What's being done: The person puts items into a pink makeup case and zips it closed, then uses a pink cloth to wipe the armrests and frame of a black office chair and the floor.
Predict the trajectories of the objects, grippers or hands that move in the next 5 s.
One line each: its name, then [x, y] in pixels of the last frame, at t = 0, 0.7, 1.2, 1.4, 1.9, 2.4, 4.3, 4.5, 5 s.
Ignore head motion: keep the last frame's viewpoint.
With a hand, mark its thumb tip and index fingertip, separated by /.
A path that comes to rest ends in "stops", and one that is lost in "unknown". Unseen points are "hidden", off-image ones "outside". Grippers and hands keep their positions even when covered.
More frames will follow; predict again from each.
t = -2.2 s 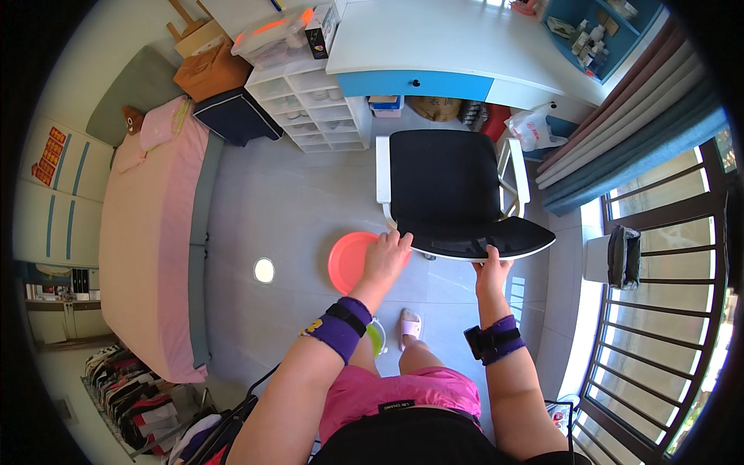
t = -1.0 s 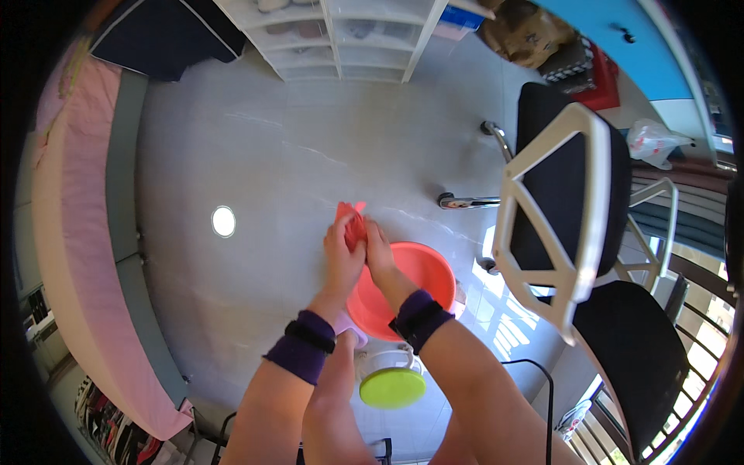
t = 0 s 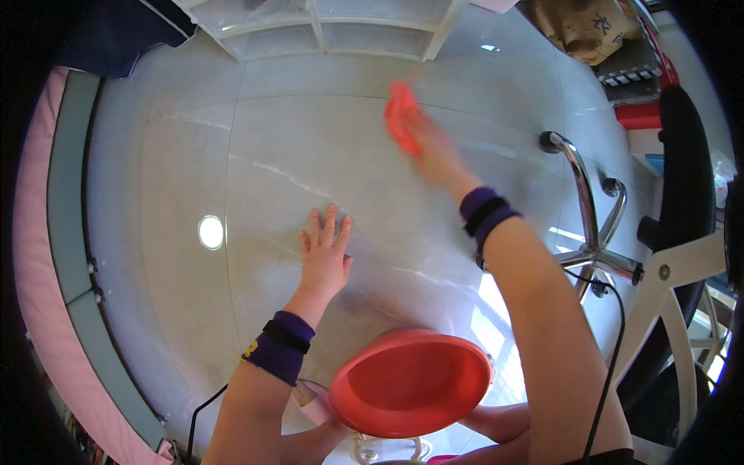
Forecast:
pink cloth: [402, 116] [478, 105] [475, 55] [450, 70] [372, 174] [390, 238] [458, 385] [463, 392] [468, 379]
coral plastic basin: [410, 382] [410, 382] [410, 382] [410, 382] [410, 382] [410, 382] [404, 406] [402, 388] [403, 356]
left hand: [345, 261]/[345, 220] [372, 253]/[359, 200] [376, 264]/[362, 207] [370, 264]/[357, 208] [362, 249]/[354, 209] [336, 231]/[334, 230] [373, 384]/[374, 379] [368, 378]/[358, 379] [341, 365]/[336, 364]
right hand: [417, 148]/[404, 119] [473, 110]/[478, 100] [470, 71]/[469, 50] [452, 99]/[448, 75] [397, 206]/[379, 185] [410, 259]/[394, 240] [463, 390]/[454, 377] [475, 400]/[473, 380] [476, 384]/[477, 361]

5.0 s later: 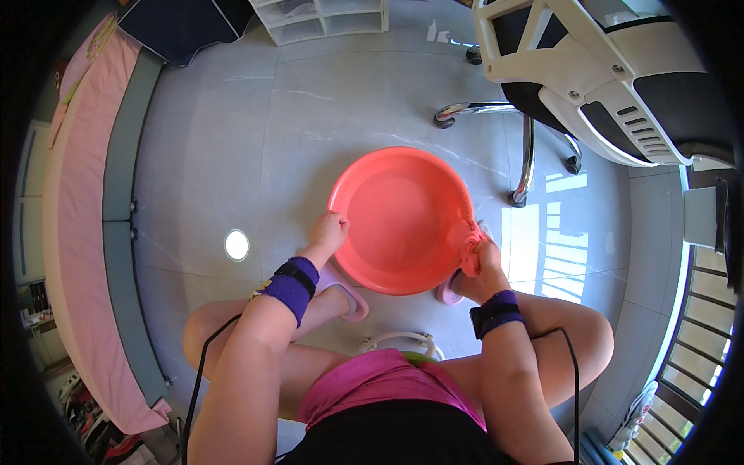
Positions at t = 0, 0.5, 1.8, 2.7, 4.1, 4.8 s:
pink cloth: [467, 245] [467, 233] [351, 178] [590, 166] [669, 149] [572, 147]
black office chair with white frame: [581, 87] [581, 87] [581, 87] [612, 76] [558, 43] [570, 49]
coral plastic basin: [400, 220] [395, 218] [323, 211] [354, 225] stops
left hand: [345, 225]/[342, 225] [327, 217]/[332, 212] [288, 213]/[278, 202] [600, 84]/[591, 22] [512, 33]/outside [584, 102]/[578, 36]
right hand: [475, 245]/[472, 227] [472, 236]/[468, 225] [361, 196]/[361, 169] [608, 171]/[618, 144] [663, 157]/[681, 141] [569, 161]/[588, 135]

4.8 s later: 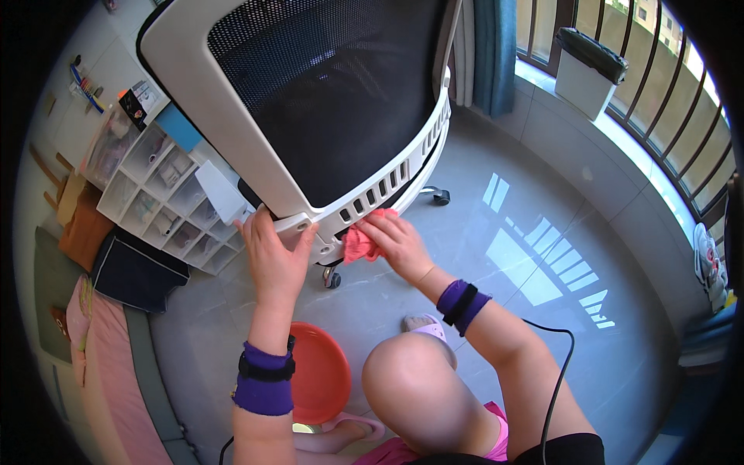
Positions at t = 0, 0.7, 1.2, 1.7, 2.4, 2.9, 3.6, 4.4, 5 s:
pink cloth: [364, 238] [362, 243] [425, 183] [373, 236] [421, 200] [431, 156] [417, 166] [307, 209] [387, 156]
left hand: [314, 229]/[273, 204] [294, 232]/[257, 206] [288, 226]/[257, 203] [316, 229]/[284, 195] [288, 219]/[274, 183] [338, 207]/[333, 170] [347, 209]/[345, 164] [318, 230]/[286, 193] [376, 216]/[351, 193]
right hand: [378, 244]/[362, 222] [381, 240]/[369, 219] [434, 183]/[428, 162] [385, 231]/[375, 212] [429, 195]/[419, 176] [442, 166]/[437, 136] [438, 163]/[420, 139] [318, 211]/[300, 187] [396, 174]/[387, 156]

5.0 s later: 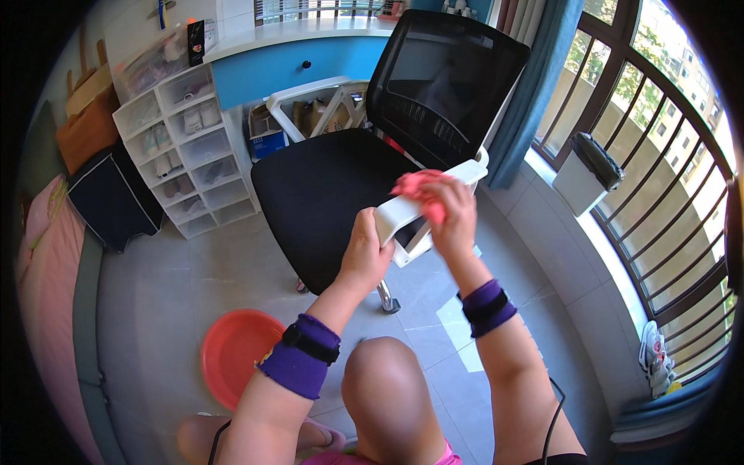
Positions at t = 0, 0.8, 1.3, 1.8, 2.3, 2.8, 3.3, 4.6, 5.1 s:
pink cloth: [421, 192] [464, 180] [433, 226] [447, 238] [409, 265] [426, 253] [403, 282] [393, 274] [408, 257]
black office chair with white frame: [366, 180] [365, 180] [357, 182] [366, 180] [366, 182] [369, 185] [374, 186] [378, 186] [387, 185]
left hand: [389, 236]/[377, 210] [362, 237]/[351, 214] [362, 237]/[351, 217] [345, 235]/[336, 214] [338, 234]/[328, 214] [332, 234]/[322, 213] [331, 233]/[319, 213] [328, 236]/[315, 215] [322, 235]/[312, 212]
right hand: [422, 208]/[421, 192] [465, 199]/[472, 181] [413, 245]/[407, 233] [435, 257]/[439, 238] [403, 268]/[402, 258] [421, 263]/[426, 241] [409, 282]/[406, 270] [397, 271]/[398, 257] [402, 268]/[403, 255]

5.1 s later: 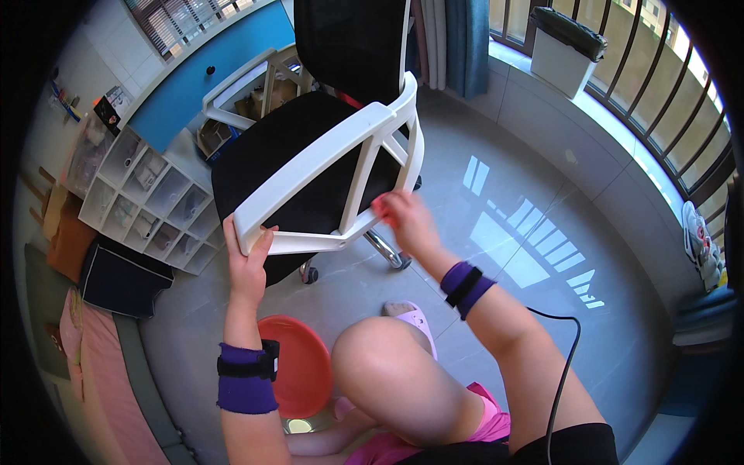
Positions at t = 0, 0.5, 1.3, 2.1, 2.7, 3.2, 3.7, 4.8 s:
pink cloth: [382, 208] [386, 205] [293, 240] [291, 248] [297, 255] [334, 238] [328, 240] [355, 248]
black office chair with white frame: [314, 145] [308, 148] [300, 155] [299, 152] [290, 155] [294, 154] stops
right hand: [381, 222]/[377, 209] [384, 218]/[380, 204] [299, 251]/[291, 219] [285, 247]/[269, 225] [284, 244]/[270, 225] [337, 250]/[324, 229] [327, 259]/[316, 229] [355, 248]/[356, 231]

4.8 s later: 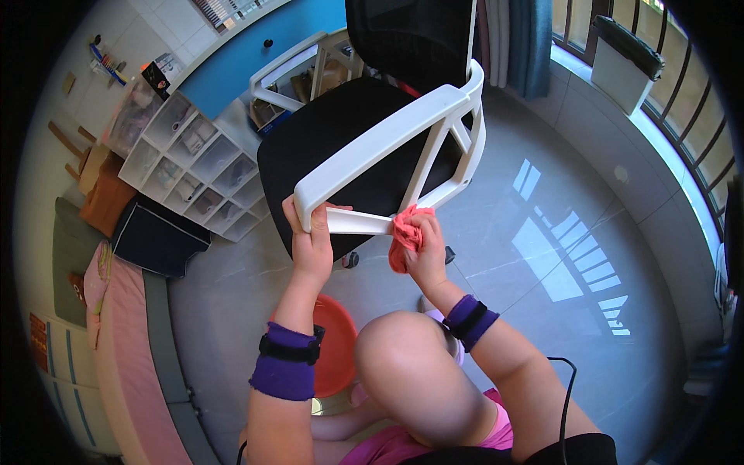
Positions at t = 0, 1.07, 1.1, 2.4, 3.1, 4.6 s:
pink cloth: [407, 235] [422, 250] [422, 251] [421, 242] [475, 234] [437, 218]
black office chair with white frame: [360, 134] [351, 140] [351, 140] [354, 137] [333, 144] [371, 135]
left hand: [318, 203]/[312, 196] [336, 199]/[324, 192] [335, 198]/[324, 192] [340, 198]/[324, 194] [363, 200]/[340, 187] [343, 211]/[340, 200]
right hand: [407, 235]/[411, 218] [408, 231]/[414, 231] [411, 232]/[418, 231] [409, 220]/[413, 225] [452, 226]/[451, 206] [433, 232]/[432, 210]

